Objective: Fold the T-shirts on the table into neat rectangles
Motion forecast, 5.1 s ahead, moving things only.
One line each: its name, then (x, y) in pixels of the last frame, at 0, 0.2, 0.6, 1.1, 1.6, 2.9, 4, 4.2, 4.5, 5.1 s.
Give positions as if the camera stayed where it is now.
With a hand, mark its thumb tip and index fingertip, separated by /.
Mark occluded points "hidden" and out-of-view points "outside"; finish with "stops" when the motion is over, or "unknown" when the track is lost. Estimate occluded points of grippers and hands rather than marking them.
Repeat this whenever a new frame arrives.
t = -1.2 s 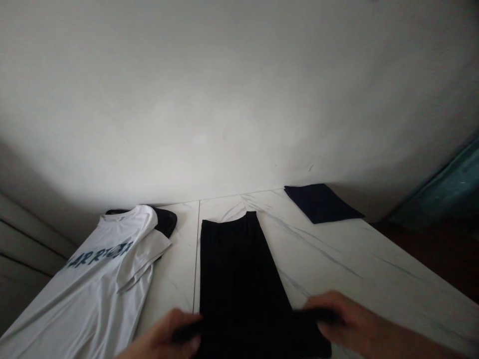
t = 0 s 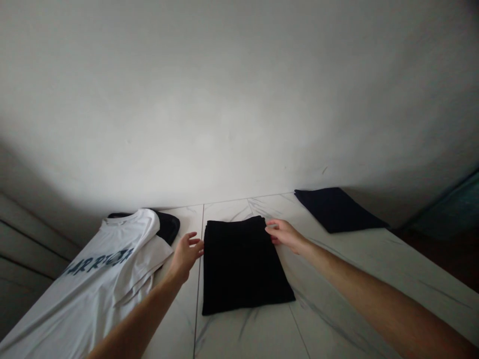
black T-shirt: (242, 265) (242, 265) (243, 266) (243, 267) (242, 274) (242, 296) (249, 290) stops
left hand: (207, 240)/(198, 234) (208, 283)/(202, 287) (212, 298)/(205, 304) (215, 304)/(205, 305) (209, 315)/(201, 318) (204, 337)/(206, 348) (230, 280)/(226, 256) (232, 272)/(226, 249) (242, 272)/(236, 249) (247, 276)/(241, 254)
right hand: (262, 228)/(264, 225) (273, 248)/(275, 244) (283, 283)/(292, 290) (282, 289)/(288, 291) (287, 297)/(299, 309) (206, 236)/(205, 238) (270, 243)/(263, 235) (269, 230)/(271, 240) (262, 232)/(266, 235) (262, 230)/(264, 226)

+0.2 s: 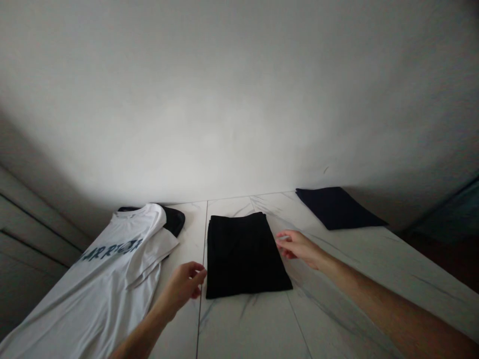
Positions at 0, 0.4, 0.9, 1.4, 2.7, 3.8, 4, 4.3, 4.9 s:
black T-shirt: (243, 255) (244, 256) (244, 257) (243, 263) (243, 284) (249, 278) stops
left hand: (211, 270)/(206, 274) (216, 283)/(208, 289) (218, 288)/(209, 290) (212, 297)/(205, 301) (207, 318)/(209, 328) (232, 269)/(229, 248) (233, 261)/(228, 241) (243, 262)/(238, 242) (247, 266)/(242, 246)
right hand: (273, 242)/(275, 238) (281, 273)/(290, 280) (280, 278)/(286, 280) (285, 285)/(295, 296) (209, 229)/(209, 231) (270, 237)/(264, 230) (270, 226)/(271, 235) (263, 226)/(266, 230) (263, 225)/(265, 221)

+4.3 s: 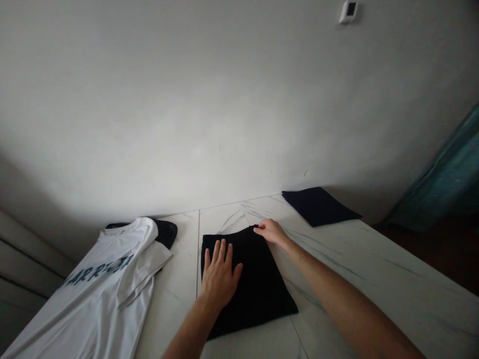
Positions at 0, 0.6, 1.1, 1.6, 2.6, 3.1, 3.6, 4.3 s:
black T-shirt: (245, 281) (246, 281) (244, 282) (244, 283) (242, 281) (242, 281) (241, 279) (243, 291)
left hand: (237, 266)/(231, 247) (241, 270)/(235, 251) (217, 243)/(215, 233) (204, 236)/(204, 232) (225, 264)/(223, 248) (230, 283)/(228, 260) (213, 340)/(215, 323) unknown
right hand: (254, 230)/(258, 233) (254, 229)/(256, 225) (254, 224)/(253, 224) (253, 225)/(250, 221) (242, 266)/(236, 246) (259, 276)/(252, 251) (291, 301)/(294, 305) (301, 315)/(304, 323)

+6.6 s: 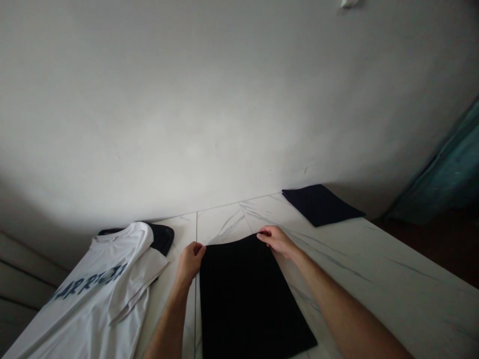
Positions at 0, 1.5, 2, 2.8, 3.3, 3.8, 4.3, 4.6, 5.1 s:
black T-shirt: (249, 297) (245, 300) (245, 300) (244, 303) (257, 349) (260, 346) (262, 341) (290, 321) (396, 232)
left hand: (203, 247)/(204, 251) (235, 291)/(230, 266) (234, 335)/(229, 299) (217, 347)/(210, 358) outside (213, 289)/(205, 288) (217, 292)/(218, 282) (263, 269)/(258, 246) (364, 212)/(360, 195)
right hand: (256, 236)/(256, 236) (247, 269)/(244, 243) (263, 310)/(257, 275) (296, 322)/(307, 330) (315, 325)/(313, 313) (261, 262)/(265, 255) (263, 266)/(265, 258) (313, 252)/(309, 244) (418, 194)/(408, 191)

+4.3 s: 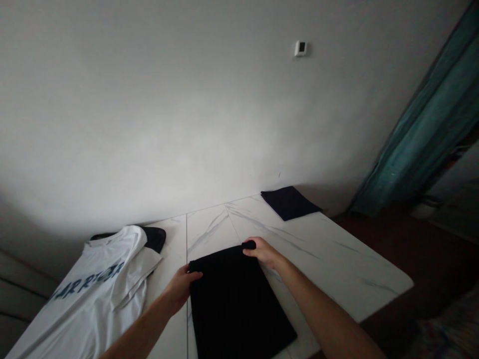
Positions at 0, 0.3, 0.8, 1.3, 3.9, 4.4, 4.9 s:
black T-shirt: (238, 304) (255, 284) (324, 221) (290, 205) (279, 204) stops
white printed T-shirt: (88, 301) (88, 301) hidden hidden outside outside (180, 317)
left hand: (205, 275)/(206, 268) (238, 252)/(236, 237) (307, 208)/(308, 196) (268, 190)/(269, 187) unknown
right hand: (242, 253)/(243, 248) (276, 238)/(275, 234) (343, 193)/(341, 191) (289, 184)/(289, 182) (146, 244)/(145, 249) (164, 198)/(166, 195) (255, 207)/(254, 208)

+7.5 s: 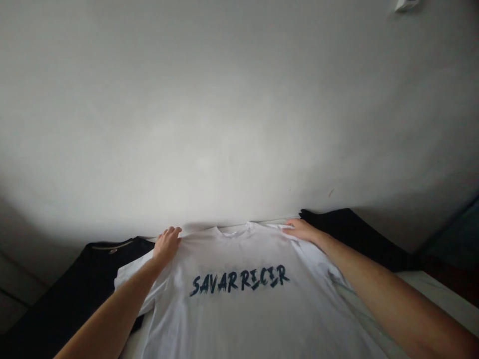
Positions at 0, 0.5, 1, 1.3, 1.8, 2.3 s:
left hand: (180, 239)/(183, 234) (203, 262)/(203, 247) unknown
right hand: (282, 231)/(285, 230) (304, 235)/(305, 236) (321, 227)/(326, 230) (359, 253)/(357, 245) (273, 224)/(278, 230) (264, 224)/(260, 223)

